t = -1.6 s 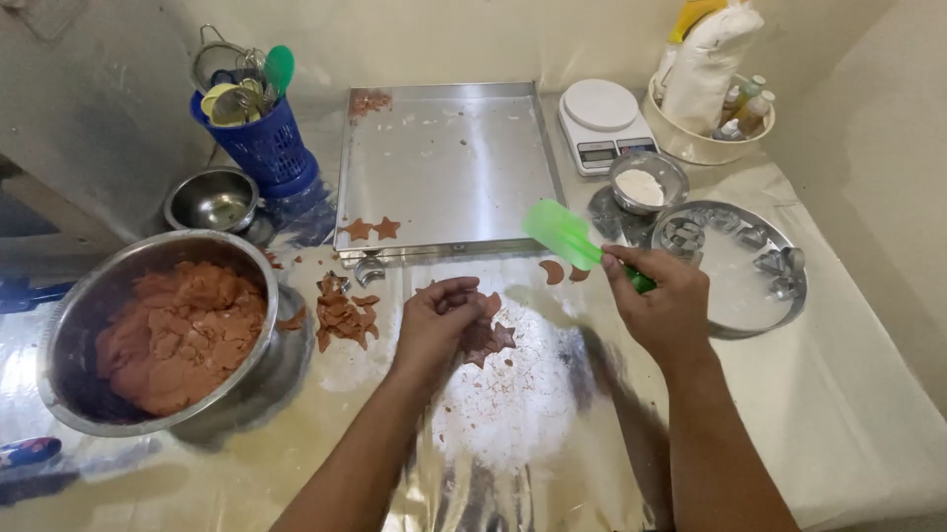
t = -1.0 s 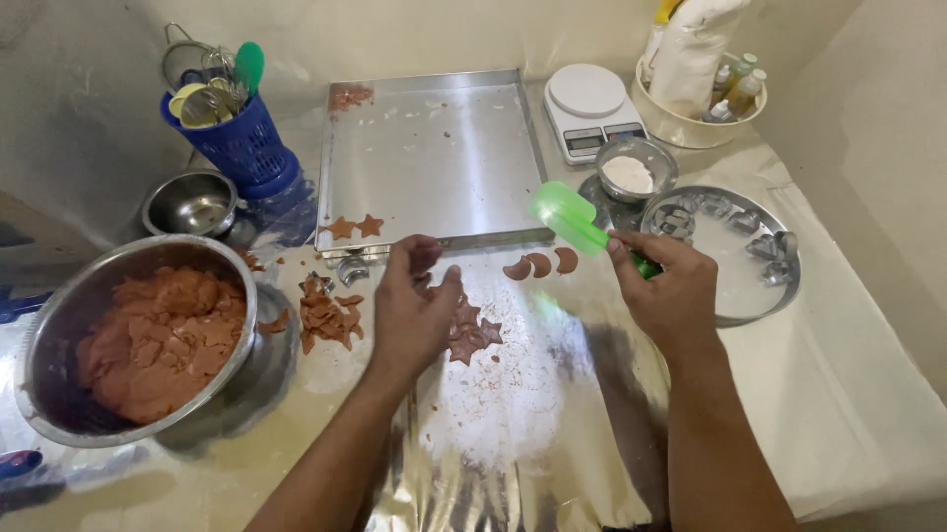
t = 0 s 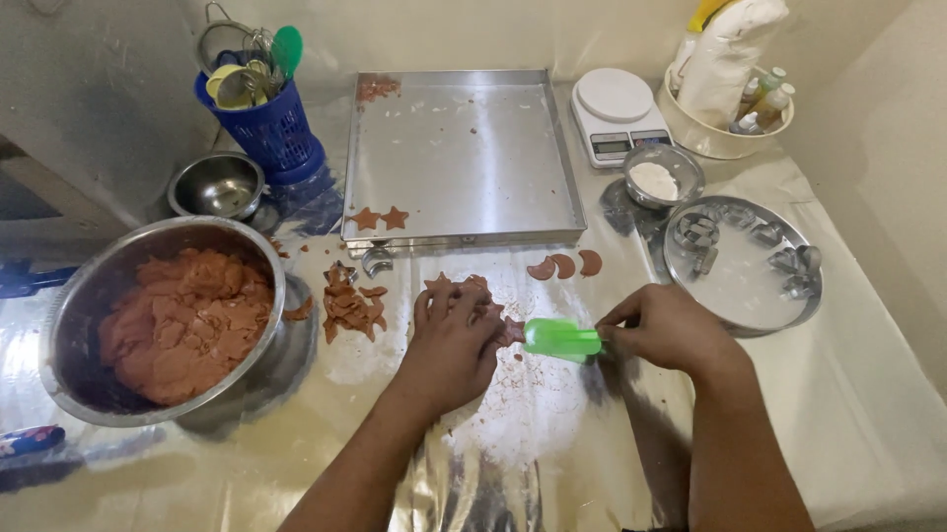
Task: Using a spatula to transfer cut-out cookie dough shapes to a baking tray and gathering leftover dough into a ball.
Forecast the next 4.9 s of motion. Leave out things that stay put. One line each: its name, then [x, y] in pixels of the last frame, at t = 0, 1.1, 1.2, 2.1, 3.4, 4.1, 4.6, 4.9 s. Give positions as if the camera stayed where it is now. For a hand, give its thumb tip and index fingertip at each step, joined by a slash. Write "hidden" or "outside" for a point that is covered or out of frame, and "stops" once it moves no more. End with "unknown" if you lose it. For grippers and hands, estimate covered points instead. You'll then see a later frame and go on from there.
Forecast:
green spatula: [571, 340] [546, 299] [544, 298] [548, 274] [551, 270] [552, 268] [585, 307] [571, 321]
star-shaped dough cutout: [511, 331] [485, 294] [483, 293] [434, 271] [420, 218] stops
left hand: [493, 345]/[493, 336] [503, 308]/[487, 286] [506, 307]/[488, 285] [440, 281]/[427, 264] [424, 220]/[429, 212] [413, 194]/[416, 190] [409, 237]/[433, 225] [441, 329]/[460, 305]
right hand: [604, 336]/[601, 331] [579, 299]/[577, 296] [578, 296]/[578, 295] [574, 286]/[577, 278] [574, 284]/[577, 276] [576, 282]/[581, 274] [622, 304]/[618, 295] [603, 319]/[601, 310]

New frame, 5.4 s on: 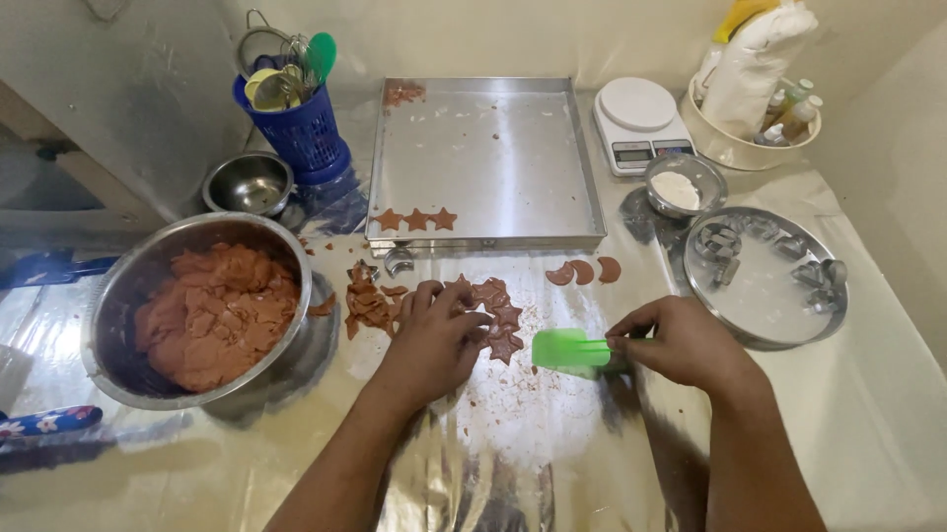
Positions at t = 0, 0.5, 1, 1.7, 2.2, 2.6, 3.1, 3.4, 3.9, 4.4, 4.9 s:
green spatula: [582, 349] [575, 349] [559, 369] [549, 358] [560, 367] [576, 370] [569, 357] stops
star-shaped dough cutout: [505, 346] [505, 346] [505, 346] [505, 343] [509, 349] [480, 307] [484, 307] [465, 267] [472, 218] stops
left hand: [475, 342]/[484, 329] [480, 353]/[490, 347] [477, 357]/[489, 353] [476, 359]/[492, 352] [500, 363]/[505, 350] [489, 321]/[487, 303] [491, 336]/[493, 293] [480, 280]/[471, 234] [475, 215]/[478, 207] [470, 203]/[474, 229] [475, 220]/[476, 219]
right hand: [619, 348]/[613, 338] [613, 344]/[607, 338] [587, 364]/[584, 357] [579, 347]/[574, 339] [592, 355]/[585, 350] [606, 357]/[599, 355] [604, 348]/[594, 342] [597, 349]/[589, 343] [596, 350]/[589, 345] [595, 347]/[588, 354] [598, 347]/[588, 353]

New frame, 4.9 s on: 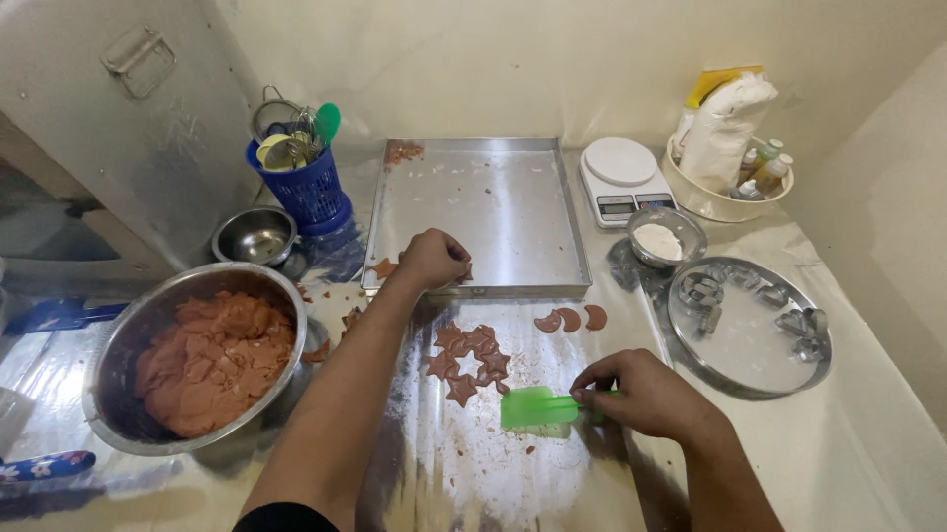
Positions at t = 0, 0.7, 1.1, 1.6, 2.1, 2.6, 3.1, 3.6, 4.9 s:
green spatula: [552, 406] [552, 406] [555, 407] [570, 371] [551, 365] [546, 360] [538, 354] [545, 341] [548, 343]
star-shaped dough cutout: [496, 364] [496, 364] [496, 364] [496, 364] [496, 364] [496, 356] [485, 353] [465, 312] [488, 272]
left hand: [466, 268]/[467, 268] [464, 266]/[467, 262] [462, 261]/[468, 257] [470, 346]/[481, 332] [480, 380]/[485, 364] [494, 385]/[495, 361] [502, 362]/[490, 346] [477, 318]/[467, 299] [492, 271]/[495, 264]
right hand: [581, 393]/[573, 399] [580, 394]/[574, 399] [583, 393]/[576, 399] [597, 372]/[597, 361] [578, 367]/[575, 356] [571, 358]/[568, 350] [566, 356]/[563, 349] [573, 347]/[572, 340] [574, 349]/[574, 341]

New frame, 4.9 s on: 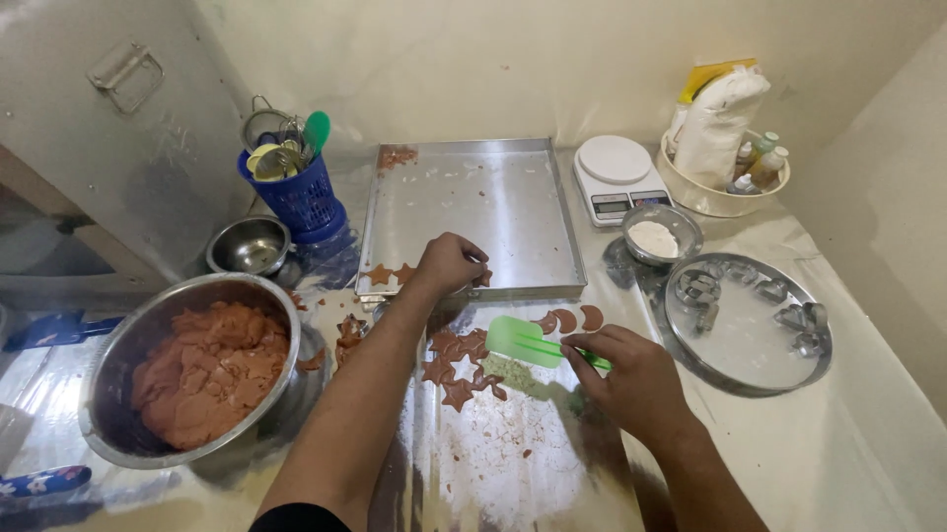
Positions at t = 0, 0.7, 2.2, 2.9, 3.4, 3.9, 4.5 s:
green spatula: [542, 346] [542, 346] [537, 342] [574, 375] [534, 385] [531, 371] [516, 353]
left hand: [486, 275]/[489, 267] [490, 262]/[491, 256] [479, 361]/[480, 337] [383, 352]/[395, 334] [463, 407]/[474, 391] [469, 396]/[475, 373] [400, 347]/[403, 343]
right hand: [569, 351]/[568, 343] [566, 355]/[566, 344] [559, 347]/[561, 342] [606, 373]/[607, 368] [558, 383]/[560, 376] [558, 370]/[558, 362] [539, 359]/[539, 351]

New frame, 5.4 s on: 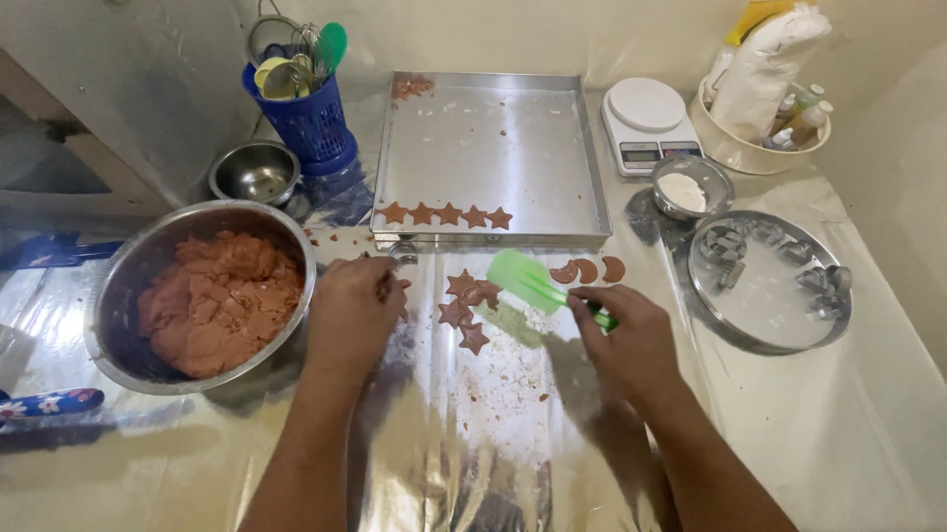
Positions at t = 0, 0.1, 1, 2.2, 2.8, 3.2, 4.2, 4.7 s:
green spatula: [545, 288] [572, 291] [549, 300] [531, 296] [526, 294] [523, 295] [592, 264] [633, 248]
star-shaped dough cutout: [487, 293] [487, 293] [487, 293] [475, 289] [474, 286] [474, 289] [469, 265] [516, 210]
left hand: [395, 288]/[396, 269] [379, 291]/[381, 277] [488, 319]/[483, 295] [495, 296]/[478, 284] [485, 296]/[463, 270] [484, 291]/[469, 285] [475, 259]/[458, 250] [518, 209]/[520, 193]
right hand: [571, 304]/[573, 298] [597, 297]/[603, 295] [573, 307]/[572, 302] [554, 302]/[556, 293] [554, 303]/[557, 298] [554, 306]/[557, 303] [619, 280]/[624, 275] [661, 266]/[663, 259]

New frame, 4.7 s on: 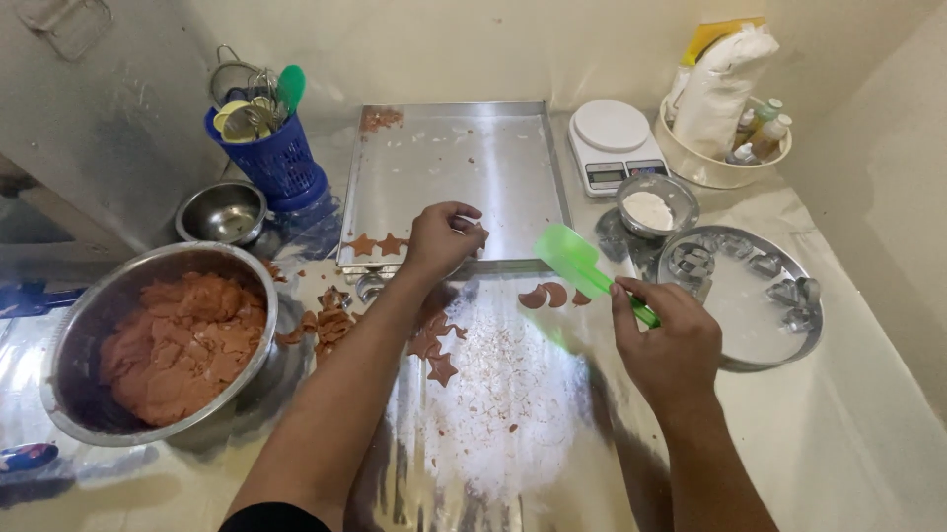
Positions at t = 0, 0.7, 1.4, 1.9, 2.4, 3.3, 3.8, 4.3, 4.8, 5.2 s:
left hand: [481, 236]/[483, 220] [497, 252]/[503, 234] [497, 252]/[505, 227] [491, 255]/[502, 236] [489, 247]/[499, 231] [494, 246]/[484, 240] stops

